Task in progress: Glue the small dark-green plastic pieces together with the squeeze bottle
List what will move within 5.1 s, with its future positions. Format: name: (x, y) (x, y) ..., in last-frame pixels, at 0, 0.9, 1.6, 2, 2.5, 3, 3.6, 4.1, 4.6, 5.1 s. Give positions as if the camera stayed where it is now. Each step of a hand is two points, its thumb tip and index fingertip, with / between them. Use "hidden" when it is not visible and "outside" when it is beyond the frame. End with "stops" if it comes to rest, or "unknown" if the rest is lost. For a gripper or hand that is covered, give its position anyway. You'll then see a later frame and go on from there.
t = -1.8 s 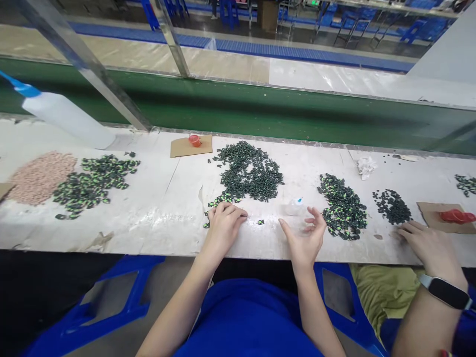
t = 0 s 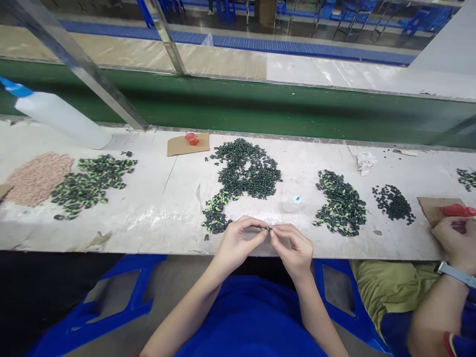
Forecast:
small clear squeeze bottle with blue tip: (292, 205) (292, 205) (292, 205) (292, 205) (292, 205) (297, 210) (292, 218) (287, 216) stops
small black and lime-green plastic piece: (267, 228) (273, 236) (278, 241) (309, 226) hidden hidden hidden hidden hidden hidden
tiny dark-green plastic piece: (270, 228) (275, 236) (279, 241) (309, 226) hidden hidden hidden hidden hidden hidden
left hand: (266, 232)/(269, 229) (268, 230)/(277, 234) (269, 239)/(283, 240) (259, 231)/(264, 223) (235, 196)/(241, 197) (261, 220)/(265, 219) (258, 221)/(261, 215) (259, 220)/(259, 219) stops
right hand: (272, 234)/(269, 234) (274, 236)/(280, 231) (276, 241)/(285, 238) (310, 228)/(313, 226) (292, 212)/(304, 200) (288, 217)/(297, 213) (290, 215)/(292, 222) (287, 215)/(286, 218) stops

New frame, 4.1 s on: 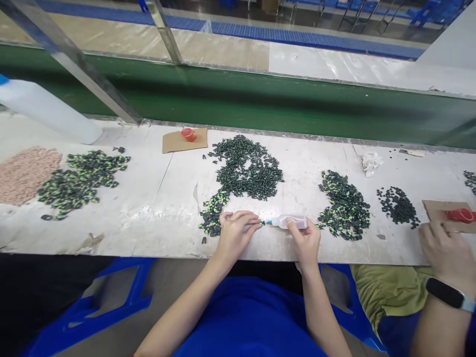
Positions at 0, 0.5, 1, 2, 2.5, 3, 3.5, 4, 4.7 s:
small clear squeeze bottle with blue tip: (289, 221) (290, 222) (289, 222) (299, 218) (294, 210) stops
small black and lime-green plastic piece: (263, 222) (263, 223) (263, 223) (263, 223) (262, 225) (262, 225) (262, 225) (266, 230) (273, 240)
tiny dark-green plastic piece: hidden hidden hidden hidden hidden (266, 212) (272, 228) (269, 229) (277, 239)
left hand: (258, 223)/(259, 221) (258, 223)/(259, 222) (258, 223)/(259, 222) (259, 225)/(260, 221) (251, 198)/(255, 200) (260, 209)/(263, 212) (260, 225)/(264, 223) (264, 230)/(267, 228) (272, 241)/(271, 224)
right hand: (288, 219)/(287, 222) (288, 218)/(287, 221) (288, 218)/(287, 223) (296, 218)/(298, 218) (284, 213)/(302, 201) (273, 232)/(277, 223) (274, 229)/(272, 223) (271, 232)/(269, 229) (277, 244)/(279, 230)

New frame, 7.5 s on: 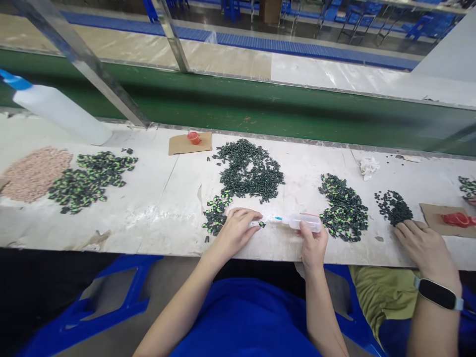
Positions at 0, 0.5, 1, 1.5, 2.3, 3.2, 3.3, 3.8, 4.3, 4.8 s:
small clear squeeze bottle with blue tip: (302, 222) (290, 226) (290, 225) (290, 226) (290, 226) (292, 215) stops
small black and lime-green plastic piece: (262, 224) (262, 226) (263, 226) (263, 226) (263, 225) (261, 226) (261, 226) (263, 227) (265, 227) (270, 230)
left hand: (258, 225)/(262, 220) (261, 226)/(260, 223) (261, 226)/(260, 224) (261, 226)/(260, 225) (261, 226)/(259, 224) (262, 204)/(260, 203) (260, 202)/(261, 204) (267, 227)/(273, 227) (262, 227)/(266, 226) (268, 233)/(271, 231)
right hand: (299, 220)/(299, 218) (287, 222)/(289, 227) (287, 221)/(289, 228) (287, 221)/(288, 228) (286, 221)/(289, 228) (283, 220)/(305, 215) (284, 225)/(307, 215) (274, 228)/(273, 225) (273, 229)/(269, 227) (275, 234)/(272, 232)

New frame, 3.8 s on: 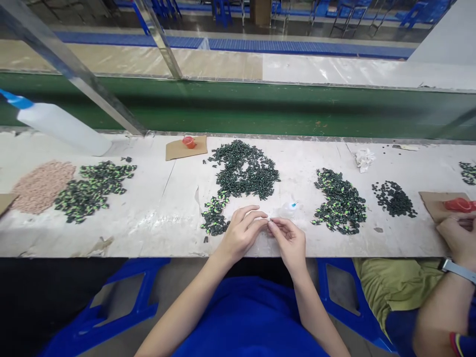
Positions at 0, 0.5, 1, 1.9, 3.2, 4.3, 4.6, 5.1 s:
small clear squeeze bottle with blue tip: (289, 209) (289, 209) (289, 209) (289, 209) (289, 209) (290, 221) (283, 222) (282, 222)
small black and lime-green plastic piece: (260, 224) (262, 224) (265, 227) (273, 235) hidden hidden hidden hidden
tiny dark-green plastic piece: (269, 219) (265, 224) (267, 226) (275, 235) hidden hidden hidden hidden
left hand: (262, 224)/(268, 223) (258, 224)/(263, 223) (263, 229)/(266, 227) (268, 238)/(273, 236) (226, 198)/(226, 197) (253, 228)/(258, 222) stops
right hand: (269, 224)/(269, 222) (268, 225)/(265, 224) (269, 230)/(266, 227) (274, 238)/(275, 230) (315, 218)/(323, 213) (289, 216)/(289, 223) (283, 216)/(284, 223) (281, 217)/(282, 225)

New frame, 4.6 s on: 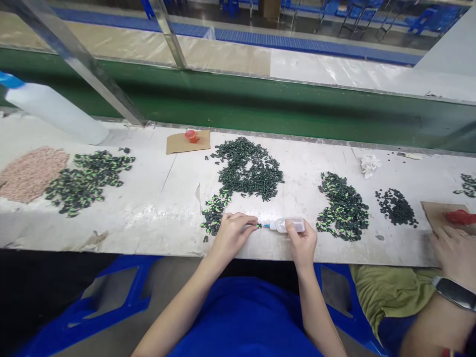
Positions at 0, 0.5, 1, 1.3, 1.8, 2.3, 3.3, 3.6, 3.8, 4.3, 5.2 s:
small clear squeeze bottle with blue tip: (287, 226) (286, 226) (286, 225) (287, 225) (286, 225) (296, 222) (293, 213) stops
small black and lime-green plastic piece: (259, 226) (259, 226) (260, 225) (260, 225) (259, 225) (259, 225) (258, 226) (258, 226) (260, 226) (266, 230) (276, 243)
tiny dark-green plastic piece: hidden hidden hidden hidden hidden hidden (261, 217) (267, 225) (264, 226) (268, 228) (277, 242)
left hand: (255, 226)/(259, 222) (256, 226)/(258, 223) (256, 227)/(258, 223) (256, 226)/(258, 223) (256, 226)/(257, 224) (256, 227)/(258, 224) (255, 213)/(258, 216) (258, 226)/(261, 221) (255, 225)/(261, 224) (260, 227)/(267, 229) (274, 244)/(273, 248)
right hand: (287, 220)/(287, 227) (285, 221)/(285, 229) (286, 220)/(287, 229) (287, 220)/(286, 228) (285, 220)/(287, 230) (296, 220)/(296, 223) (266, 230)/(269, 222) (271, 226)/(266, 224) (268, 228)/(264, 226) (270, 231)/(268, 230) (276, 244)/(283, 247)

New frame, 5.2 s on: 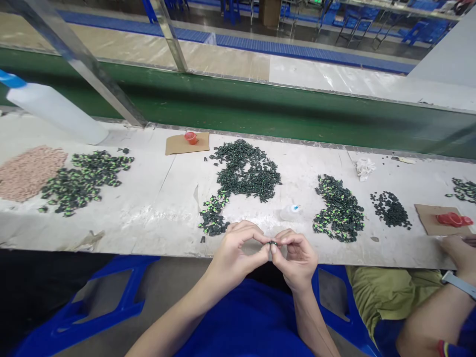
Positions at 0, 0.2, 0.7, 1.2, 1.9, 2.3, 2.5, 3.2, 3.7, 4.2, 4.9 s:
small clear squeeze bottle with blue tip: (289, 213) (289, 213) (289, 213) (289, 213) (295, 229) (286, 224) (286, 223) (285, 223) (287, 223) (287, 224) (289, 212)
small black and lime-green plastic piece: (272, 242) (273, 244) (290, 232) hidden hidden hidden hidden hidden hidden hidden hidden
tiny dark-green plastic piece: (274, 242) (275, 244) (292, 232) hidden hidden hidden hidden hidden hidden hidden hidden
left hand: (270, 244)/(270, 248) (270, 246)/(271, 250) (256, 236)/(259, 229) (229, 200)/(227, 201) (255, 224)/(259, 225) (255, 228)/(259, 219) (255, 228)/(259, 219) (255, 227)/(258, 221) (255, 227)/(258, 222) (255, 227)/(257, 222) (247, 194)/(250, 196)
right hand: (273, 244)/(280, 246) (273, 244)/(280, 246) (294, 236)/(293, 232) (283, 222)/(300, 206) (292, 228)/(292, 221) (287, 218)/(287, 228) (287, 217)/(286, 226) (287, 217)/(286, 228) (288, 217)/(287, 228) (287, 217)/(287, 228) (279, 215)/(300, 209)

